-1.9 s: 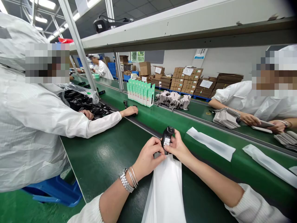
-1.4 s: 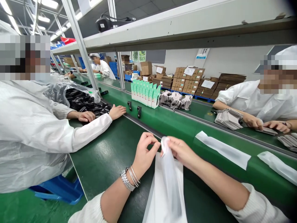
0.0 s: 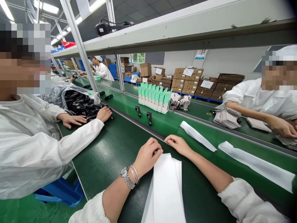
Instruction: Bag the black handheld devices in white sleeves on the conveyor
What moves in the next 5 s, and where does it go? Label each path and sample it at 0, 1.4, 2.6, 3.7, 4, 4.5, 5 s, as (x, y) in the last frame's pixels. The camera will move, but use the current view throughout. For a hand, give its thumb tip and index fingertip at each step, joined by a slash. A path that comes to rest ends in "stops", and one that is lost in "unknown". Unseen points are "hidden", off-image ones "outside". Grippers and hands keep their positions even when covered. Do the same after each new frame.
black handheld device: (149, 118) (163, 122) (173, 134) hidden hidden hidden hidden
white sleeve: (165, 188) (164, 184) (168, 191) (201, 146) (213, 145) stops
black handheld device: (138, 111) (138, 111) (138, 111) (138, 111) (174, 127) (170, 134) hidden
white sleeve: hidden hidden hidden (166, 188) (168, 187) (169, 187) (164, 180)
left hand: (161, 150)/(162, 153) (158, 152)/(161, 153) (163, 150)/(164, 154) (158, 154)/(155, 156) (162, 152)/(161, 158) (163, 152)/(160, 153) (158, 143)/(157, 146)
right hand: (169, 141)/(166, 143) (166, 125)/(167, 119) (170, 136)/(178, 121) (188, 123)/(188, 125) (177, 131)/(176, 123) (169, 138)/(176, 120) (160, 150)/(163, 152)

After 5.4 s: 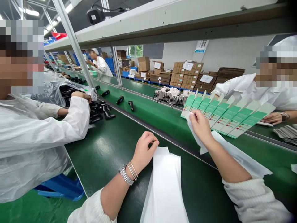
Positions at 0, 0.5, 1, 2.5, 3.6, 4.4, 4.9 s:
white sleeve: (197, 134) outside stops
black handheld device: (131, 106) (131, 106) (131, 106) (131, 106) (131, 106) (172, 124) (174, 123)
left hand: (157, 141)/(158, 145) (159, 146)/(160, 149) (158, 147)/(160, 150) (160, 149)/(162, 152) (159, 149)/(161, 151) (158, 148)/(158, 153) (160, 148)/(159, 150)
right hand: (190, 115)/(189, 117) (169, 138)/(166, 140) (168, 138)/(166, 140) (169, 139)/(167, 142) (167, 138)/(165, 141) (174, 129)/(173, 125) (170, 126)/(177, 114)

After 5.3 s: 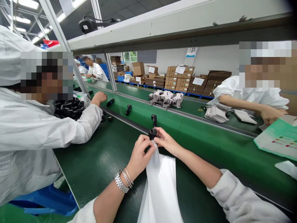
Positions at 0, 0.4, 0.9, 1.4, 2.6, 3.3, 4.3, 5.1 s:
white sleeve: (158, 183) (159, 161) (227, 150) (227, 150) (227, 150) (227, 150) (227, 150) hidden
black handheld device: (154, 120) (154, 120) (164, 125) (167, 128) hidden hidden hidden hidden
white sleeve: hidden hidden (162, 189) (162, 192) hidden (235, 156) stops
black handheld device: (129, 110) (129, 110) (129, 110) (129, 110) (129, 110) (155, 120) (157, 136) (156, 139)
white sleeve: hidden hidden hidden hidden (162, 193) (159, 182) (159, 184) (160, 186)
left hand: (154, 147)/(154, 149) (149, 142)/(148, 145) (155, 155)/(151, 158) (156, 152)/(154, 158) (153, 146)/(151, 151) (154, 152)/(155, 154) (161, 159)/(157, 157) (161, 160)/(156, 159)
right hand: (154, 139)/(152, 131) (160, 130)/(159, 132) (165, 125)/(167, 121) (167, 129)/(171, 117) unknown

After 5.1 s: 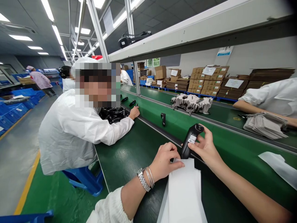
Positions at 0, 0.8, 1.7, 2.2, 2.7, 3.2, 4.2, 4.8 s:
black handheld device: (191, 141) (182, 145) hidden hidden hidden hidden hidden hidden
white sleeve: (184, 191) (183, 189) (233, 155) stops
black handheld device: (163, 119) (163, 119) (163, 119) (191, 130) (186, 143) hidden hidden hidden
white sleeve: hidden hidden (186, 201) (187, 208) (188, 202) (203, 156) outside outside
left hand: (185, 166)/(180, 163) (183, 159)/(180, 158) (177, 164)/(174, 165) (180, 161)/(178, 163) (185, 157)/(183, 158) (175, 145)/(175, 148) (178, 152)/(179, 154) (177, 154)/(179, 156)
right hand: (190, 142)/(198, 125) (185, 145)/(182, 137) (198, 130)/(199, 129) (190, 131)/(195, 122) (186, 145)/(187, 132) (196, 131)/(194, 133) (193, 146)/(189, 146) (194, 145)/(190, 145)

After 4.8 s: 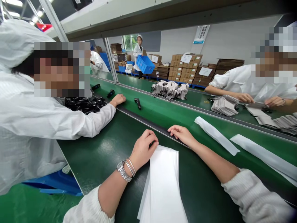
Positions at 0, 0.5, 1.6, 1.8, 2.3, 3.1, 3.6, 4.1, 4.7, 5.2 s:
black handheld device: (138, 103) (138, 103) (138, 103) (138, 103) (158, 110) (168, 127) (170, 125) (163, 130) hidden hidden
white sleeve: (165, 184) (165, 184) (165, 184) (165, 183) (167, 183) (166, 188) (164, 184) (165, 183) (187, 131) (243, 148)
black handheld device: (121, 100) (121, 100) (121, 100) (121, 100) (121, 100) (121, 100) (121, 100) (121, 100) (121, 100) (161, 113)
white sleeve: hidden hidden hidden hidden hidden hidden hidden hidden (164, 190) (162, 180)
left hand: (156, 142)/(158, 144) (156, 143)/(158, 145) (155, 142)/(156, 146) (156, 145)/(150, 147) (159, 145)/(156, 151) (163, 149)/(158, 148) (162, 146)/(160, 147) (163, 146)/(161, 147) (158, 152)/(153, 148) (158, 143)/(158, 146)
right hand: (172, 131)/(169, 132) (171, 131)/(168, 132) (170, 131)/(168, 131) (171, 131)/(168, 132) (159, 116)/(160, 109) (166, 134)/(175, 111) (168, 130)/(179, 110) (163, 136)/(164, 121) (181, 113)/(181, 115) (163, 116)/(165, 108)

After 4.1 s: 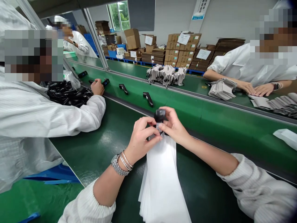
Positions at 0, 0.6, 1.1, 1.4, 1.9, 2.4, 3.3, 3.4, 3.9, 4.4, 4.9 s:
white sleeve: (163, 177) (186, 118) (252, 134) stops
black handheld device: (148, 98) (148, 98) (157, 100) (161, 115) (154, 128) hidden hidden hidden hidden hidden hidden
white sleeve: hidden (163, 177) (160, 169) (162, 175) (152, 175) (181, 125) (200, 117) stops
black handheld device: (123, 89) (123, 89) (123, 89) (123, 89) (123, 89) (123, 89) (156, 99) (160, 112) (150, 127) hidden hidden
white sleeve: hidden hidden hidden hidden hidden (162, 178) (161, 172) (162, 173) (155, 172) (179, 123) (185, 110)
left hand: (160, 136)/(158, 137) (155, 141)/(150, 137) (154, 133)/(155, 136) (157, 135)/(156, 136) (151, 127)/(152, 131) (152, 131)/(149, 134) (157, 135)/(155, 137) (159, 137)/(155, 138) (154, 130)/(153, 133) (149, 126)/(149, 131) (155, 135)/(155, 133)
right hand: (160, 125)/(160, 109) (178, 99)/(178, 102) (159, 104)/(161, 95) (162, 118)/(171, 98) (156, 127)/(149, 126) (174, 104)/(172, 107) (157, 105)/(161, 94) (161, 115)/(167, 97) (157, 128)/(150, 126) (170, 99)/(168, 104) (165, 116)/(161, 114)

